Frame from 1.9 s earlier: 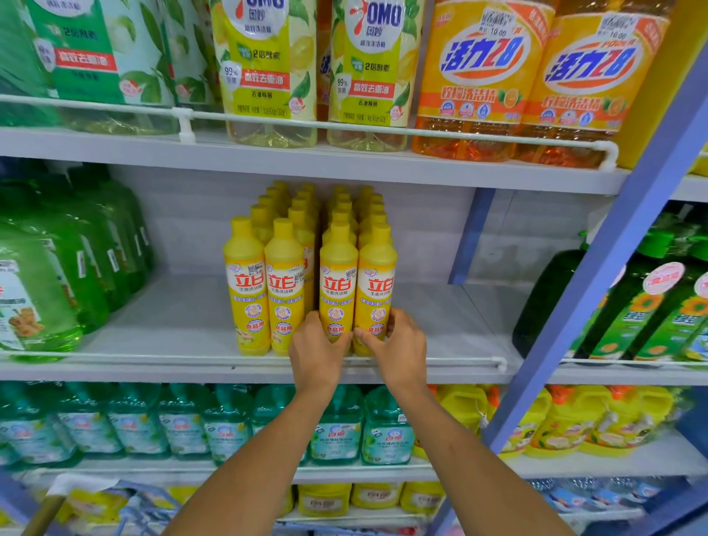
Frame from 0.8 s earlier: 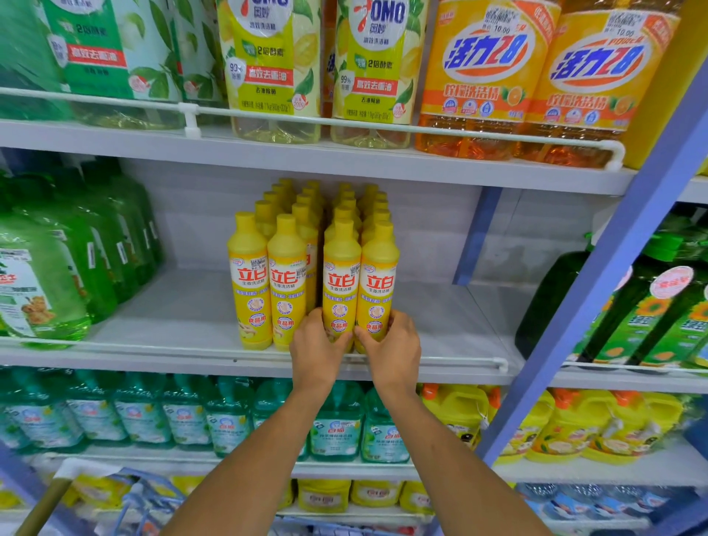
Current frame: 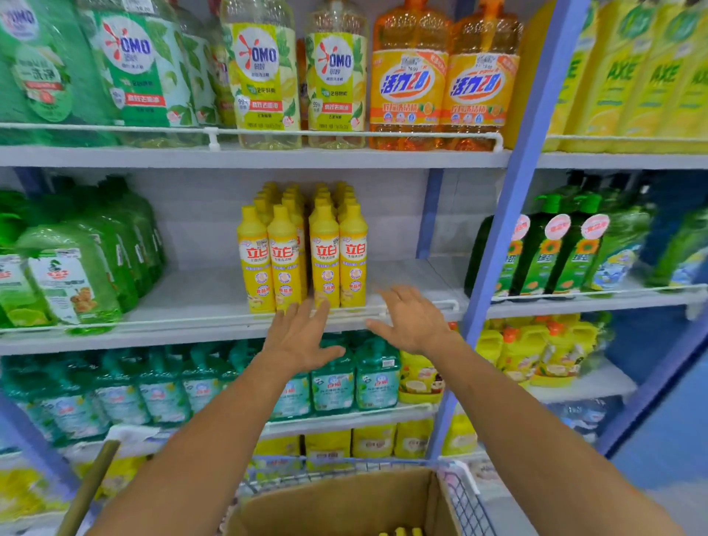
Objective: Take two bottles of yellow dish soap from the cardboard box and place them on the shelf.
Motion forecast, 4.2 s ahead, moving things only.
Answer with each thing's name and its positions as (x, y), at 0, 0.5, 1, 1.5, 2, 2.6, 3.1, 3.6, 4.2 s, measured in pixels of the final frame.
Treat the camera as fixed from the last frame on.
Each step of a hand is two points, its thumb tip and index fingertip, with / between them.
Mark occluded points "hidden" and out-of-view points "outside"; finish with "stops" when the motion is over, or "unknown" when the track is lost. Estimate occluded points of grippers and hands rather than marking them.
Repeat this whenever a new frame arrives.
yellow dish soap bottle: hidden outside outside outside outside outside outside (322, 448) (390, 266)
yellow dish soap bottle: hidden outside outside outside outside outside outside (383, 454) (421, 276)
left hand: (343, 352)/(324, 303) (329, 509)/(312, 452) outside outside outside outside outside (330, 390)/(327, 378) (394, 212)/(385, 205)
right hand: (368, 323)/(386, 296) (352, 474)/(365, 435) outside outside outside outside outside/(391, 526) (376, 428)/(384, 402) (413, 255)/(417, 234)

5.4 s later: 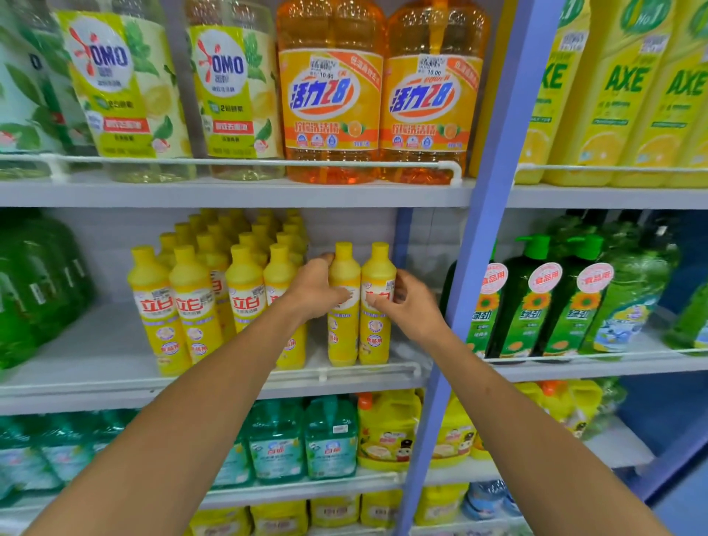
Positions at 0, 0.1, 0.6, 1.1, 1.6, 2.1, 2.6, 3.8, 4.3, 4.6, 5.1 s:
yellow dish soap bottle: (344, 305) (344, 305) (342, 302) (340, 284) (330, 266) (327, 258) stops
yellow dish soap bottle: (376, 304) (376, 304) (376, 303) (370, 290) (357, 268) (353, 260) (352, 259) (353, 251) stops
left hand: (351, 295)/(342, 270) (355, 296)/(339, 270) (354, 336)/(334, 313) (351, 330)/(336, 325) (340, 308)/(326, 306) (339, 299)/(324, 299) (338, 298)/(325, 298) (370, 367)/(347, 337) outside/(233, 482) outside outside
right hand: (368, 299)/(378, 279) (367, 299)/(377, 280) (366, 328)/(375, 313) (356, 331)/(372, 325) (342, 307)/(357, 304) (345, 300)/(354, 291) (342, 297)/(355, 287) (366, 345)/(378, 317) (264, 528)/(300, 458) outside outside

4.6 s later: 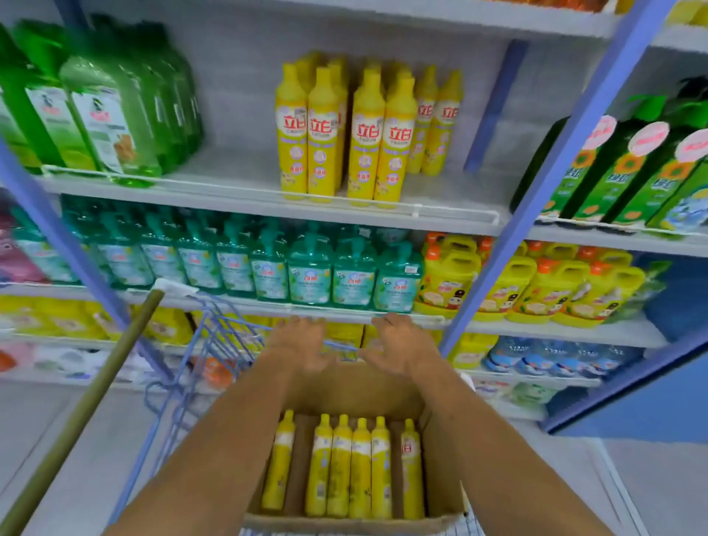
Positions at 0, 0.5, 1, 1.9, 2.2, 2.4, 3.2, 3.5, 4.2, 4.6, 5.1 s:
yellow dish soap bottle: (320, 466) (320, 466) (323, 452) (333, 417) (349, 360) (364, 298) (469, 117) (464, 130) (461, 132) (458, 133) (453, 139)
yellow dish soap bottle: (381, 469) (381, 469) (378, 458) (366, 417) (376, 370) (395, 303) (493, 131) (488, 136) (483, 140) (482, 142) (479, 145)
left hand: (341, 360)/(321, 327) (341, 436)/(323, 415) (331, 451)/(318, 429) (344, 420)/(336, 394) (363, 355)/(354, 323) (377, 291)/(369, 257) (475, 122)/(456, 90) (466, 134)/(450, 110) (463, 161)/(438, 138) (456, 162)/(437, 139) (448, 186)/(431, 166)
right hand: (361, 353)/(376, 325) (376, 430)/(388, 420) (373, 441)/(387, 430) (359, 410)/(368, 391) (371, 352)/(381, 334) (390, 284)/(400, 261) (479, 115)/(489, 95) (474, 124)/(481, 106) (470, 142)/(480, 127) (471, 142)/(479, 130) (460, 162)/(472, 147)

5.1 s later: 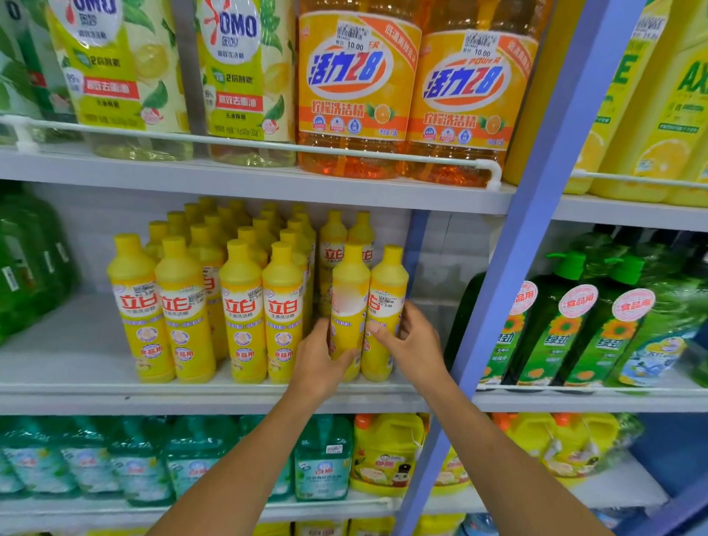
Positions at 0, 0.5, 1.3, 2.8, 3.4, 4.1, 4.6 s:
yellow dish soap bottle: (348, 309) (348, 304) (336, 279) (331, 271) (328, 279) stops
yellow dish soap bottle: (383, 314) (383, 311) (366, 283) (360, 275) stops
left hand: (360, 352)/(339, 323) (361, 356)/(334, 332) (349, 324)/(329, 323) (340, 320)/(324, 320) (372, 378)/(351, 338) outside outside
right hand: (368, 325)/(384, 301) (367, 350)/(383, 332) (352, 329)/(371, 319) (344, 322)/(358, 312) (372, 360)/(387, 326) outside outside

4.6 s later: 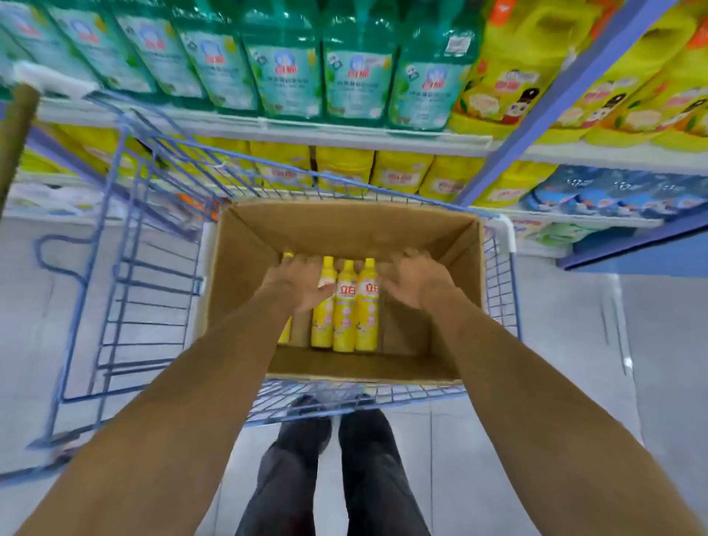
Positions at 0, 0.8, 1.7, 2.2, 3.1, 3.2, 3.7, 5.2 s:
yellow dish soap bottle: (324, 305) (325, 305) (331, 249) outside outside outside outside outside
yellow dish soap bottle: (367, 306) (367, 306) (365, 253) outside outside outside outside outside
left hand: (335, 286)/(320, 263) (337, 289)/(324, 276) (350, 241)/(338, 205) outside unknown
right hand: (379, 277)/(395, 261) (362, 284)/(375, 275) (356, 235)/(373, 223) outside unknown

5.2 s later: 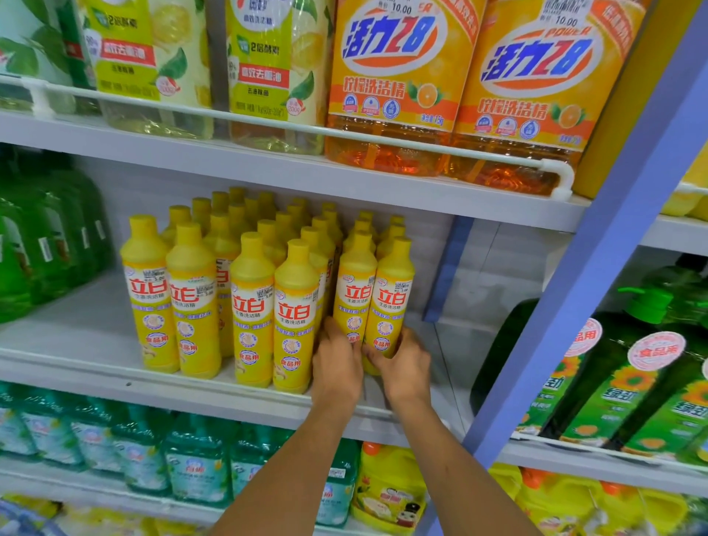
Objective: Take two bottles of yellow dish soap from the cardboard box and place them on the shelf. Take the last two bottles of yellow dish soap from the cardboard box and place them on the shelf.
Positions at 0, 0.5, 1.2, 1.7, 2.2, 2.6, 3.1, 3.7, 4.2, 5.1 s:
left hand: (358, 339)/(339, 328) (357, 333)/(338, 329) (356, 331)/(339, 329) (355, 332)/(340, 326) (356, 344)/(336, 337) (372, 399)/(355, 358) outside/(172, 478) outside outside outside
right hand: (362, 346)/(389, 335) (360, 339)/(386, 329) (359, 339)/(386, 330) (359, 341)/(386, 331) (362, 338)/(385, 329) (370, 373)/(394, 343) outside/(266, 484) outside outside outside

